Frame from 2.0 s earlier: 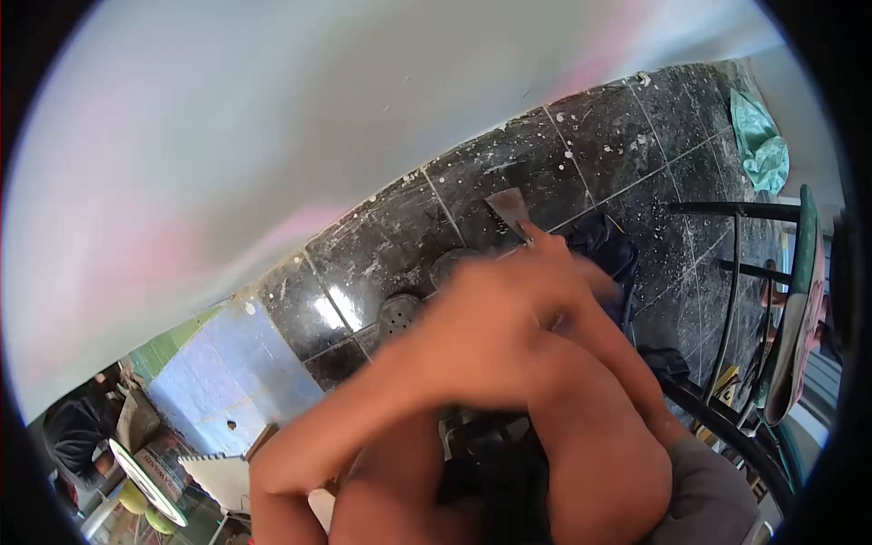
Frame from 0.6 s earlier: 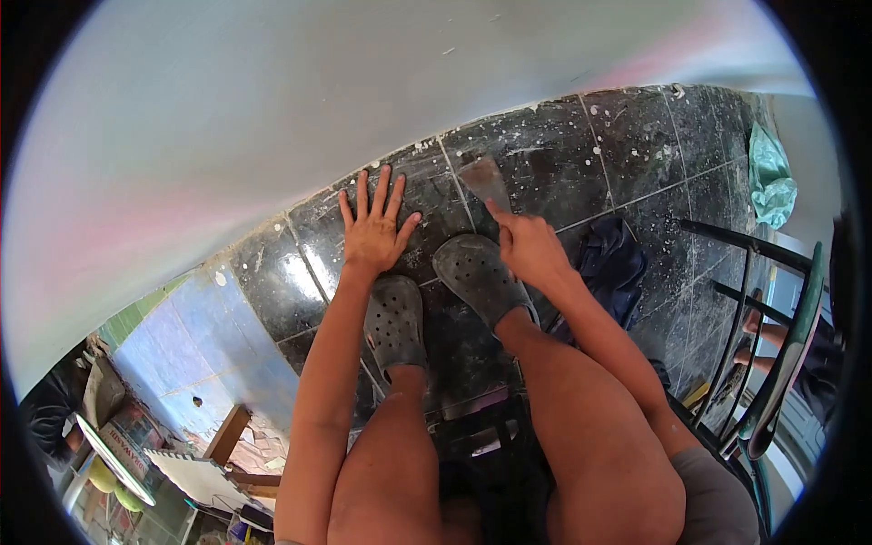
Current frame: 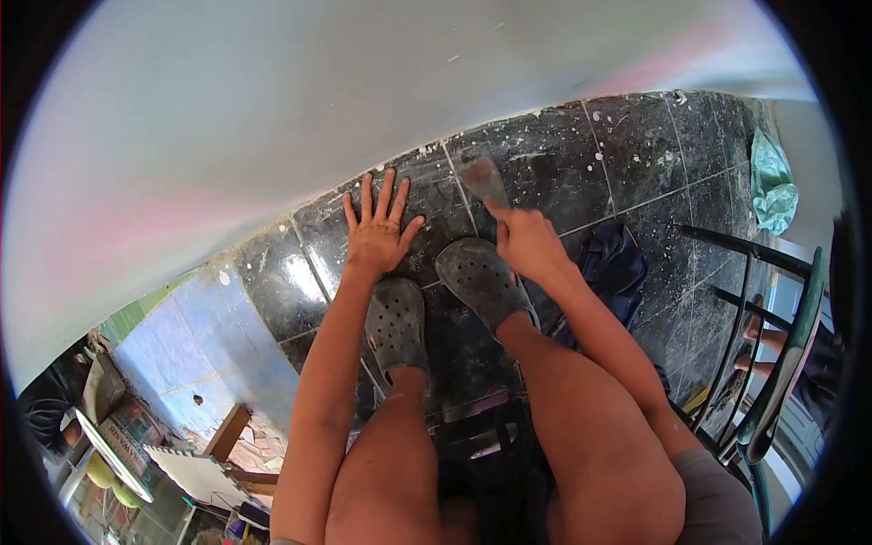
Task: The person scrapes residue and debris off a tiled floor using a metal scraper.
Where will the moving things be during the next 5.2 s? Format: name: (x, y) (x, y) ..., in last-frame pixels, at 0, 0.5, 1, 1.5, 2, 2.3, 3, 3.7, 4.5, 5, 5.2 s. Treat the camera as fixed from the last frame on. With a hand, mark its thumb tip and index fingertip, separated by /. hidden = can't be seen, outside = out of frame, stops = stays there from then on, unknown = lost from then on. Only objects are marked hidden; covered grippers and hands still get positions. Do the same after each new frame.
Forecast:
metal scraper: (489, 189) (494, 173) (497, 169) (536, 164) (541, 180) (539, 160) (553, 206) (548, 227) (558, 226) (559, 234) (551, 216)
right hand: (502, 219)/(487, 195) (510, 209)/(495, 186) (509, 206)/(495, 182) (544, 195)/(532, 175) (549, 209)/(537, 190) (548, 193)/(535, 172) (562, 231)/(549, 209) (559, 259)/(546, 237) (569, 258)/(557, 234) (569, 267)/(557, 242) (561, 257)/(548, 232)

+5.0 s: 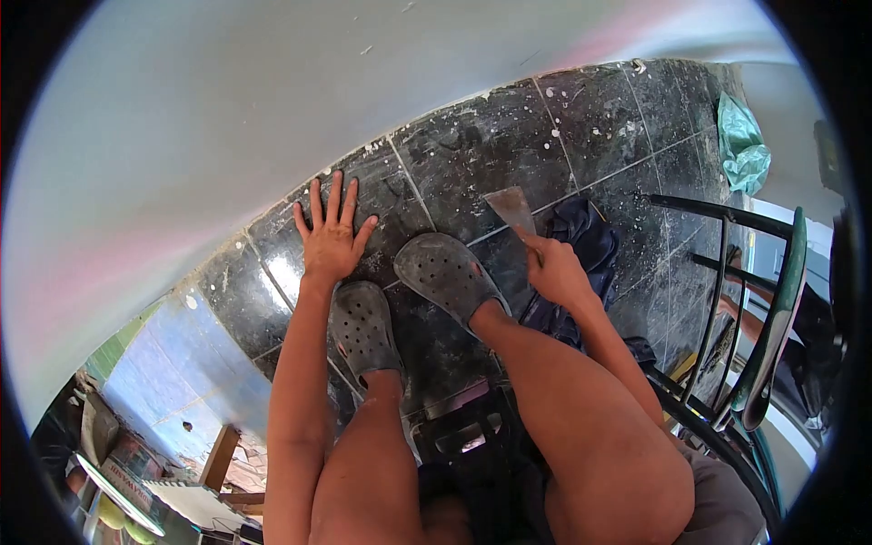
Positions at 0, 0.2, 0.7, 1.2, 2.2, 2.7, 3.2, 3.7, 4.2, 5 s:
metal scraper: (518, 218) (507, 201) (498, 223) (491, 229) (481, 238) (479, 234) (483, 222) (462, 188) (456, 178) (461, 186)
right hand: (532, 251)/(517, 227) (522, 242)/(506, 217) (514, 256)/(497, 231) (507, 258)/(491, 235) (502, 274)/(482, 251) (500, 268)/(480, 244) (502, 258)/(484, 233) (479, 222)/(461, 200) (473, 210)/(454, 188) (477, 218)/(460, 195)

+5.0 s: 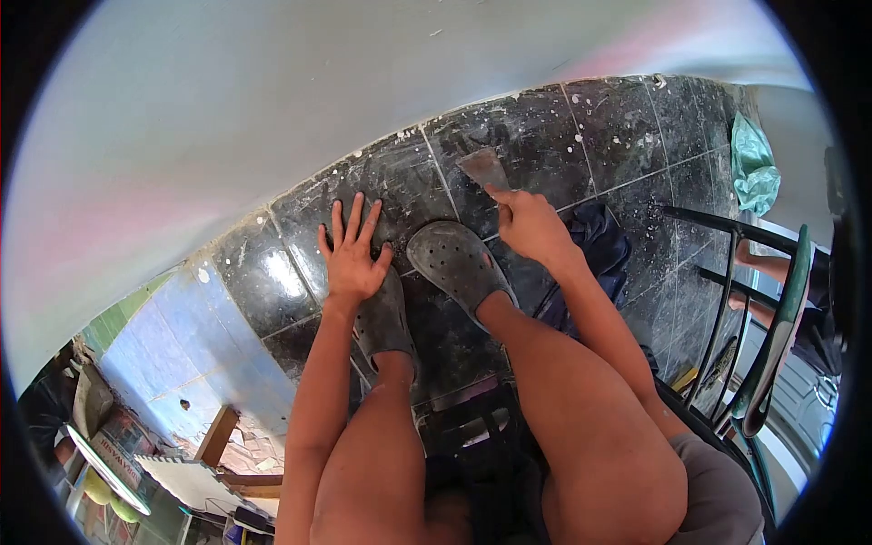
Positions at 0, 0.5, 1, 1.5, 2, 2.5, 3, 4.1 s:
metal scraper: (490, 178) (477, 180) (458, 179) (452, 177) (445, 168) (453, 176) (457, 186) (431, 174)
right hand: (504, 211)/(488, 188) (493, 210)/(475, 187) (479, 211)/(458, 193) (472, 212)/(454, 192) (465, 207)/(446, 185) (474, 216)/(455, 195) (474, 221)/(455, 198) (443, 205)/(428, 181)

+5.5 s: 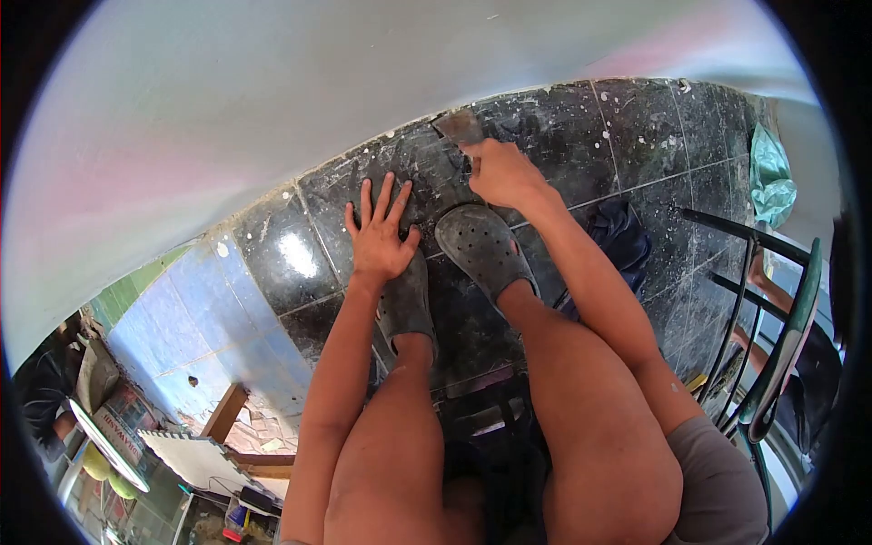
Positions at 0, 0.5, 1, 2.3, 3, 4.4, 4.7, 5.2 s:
metal scraper: (467, 138) (474, 146) (471, 134) (447, 139) (452, 136) (477, 174) (486, 198) (481, 215)
right hand: (480, 173)/(467, 152) (484, 177)/(472, 153) (479, 176)/(470, 150) (464, 175)/(449, 156) (463, 176)/(455, 154) (495, 204)/(474, 177) (508, 234)/(487, 203) (501, 251)/(488, 227)

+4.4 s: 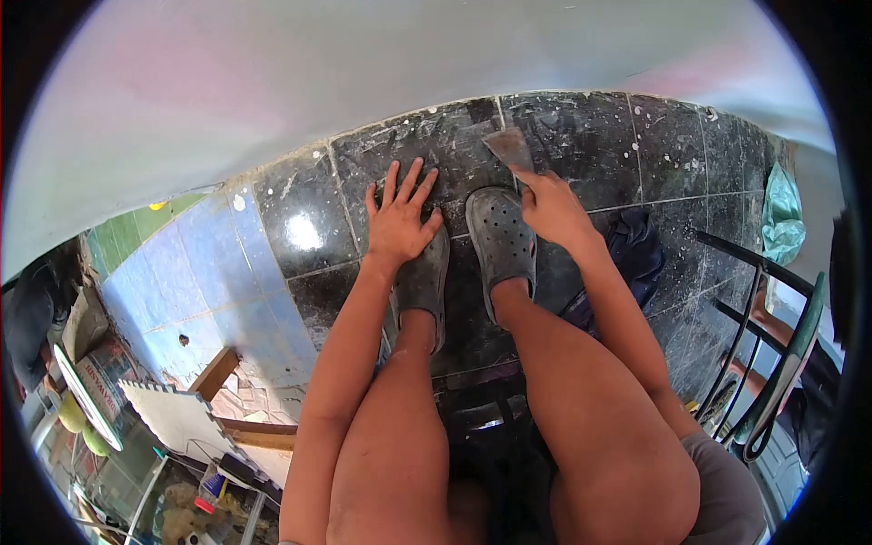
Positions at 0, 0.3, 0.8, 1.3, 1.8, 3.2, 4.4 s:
metal scraper: (516, 159) (521, 184) (514, 200) (505, 200) (499, 198) (472, 156) (480, 145)
right hand: (530, 191)/(513, 162) (538, 222)/(521, 189) (530, 237)/(519, 213) (526, 234)/(510, 210) (525, 236)/(507, 211) (499, 194)/(481, 172) (501, 180)/(486, 158)

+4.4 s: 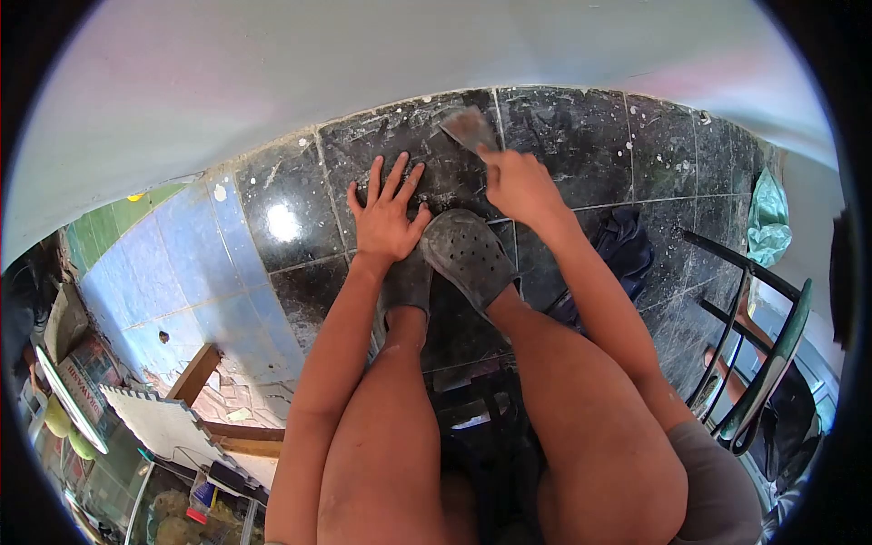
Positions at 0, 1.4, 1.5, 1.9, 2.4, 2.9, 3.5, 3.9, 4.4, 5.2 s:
metal scraper: (477, 138) (503, 172) (510, 182) (487, 150) (476, 129) (461, 140) (443, 131) (447, 147) (432, 141) (433, 150)
right hand: (497, 174)/(482, 151) (520, 205)/(505, 181) (524, 216)/(509, 192) (509, 191)/(494, 166) (496, 165)/(483, 143) (484, 176)/(469, 156) (469, 164)/(452, 143) (467, 184)/(455, 164) (445, 187)/(448, 173) (444, 192)/(450, 179)

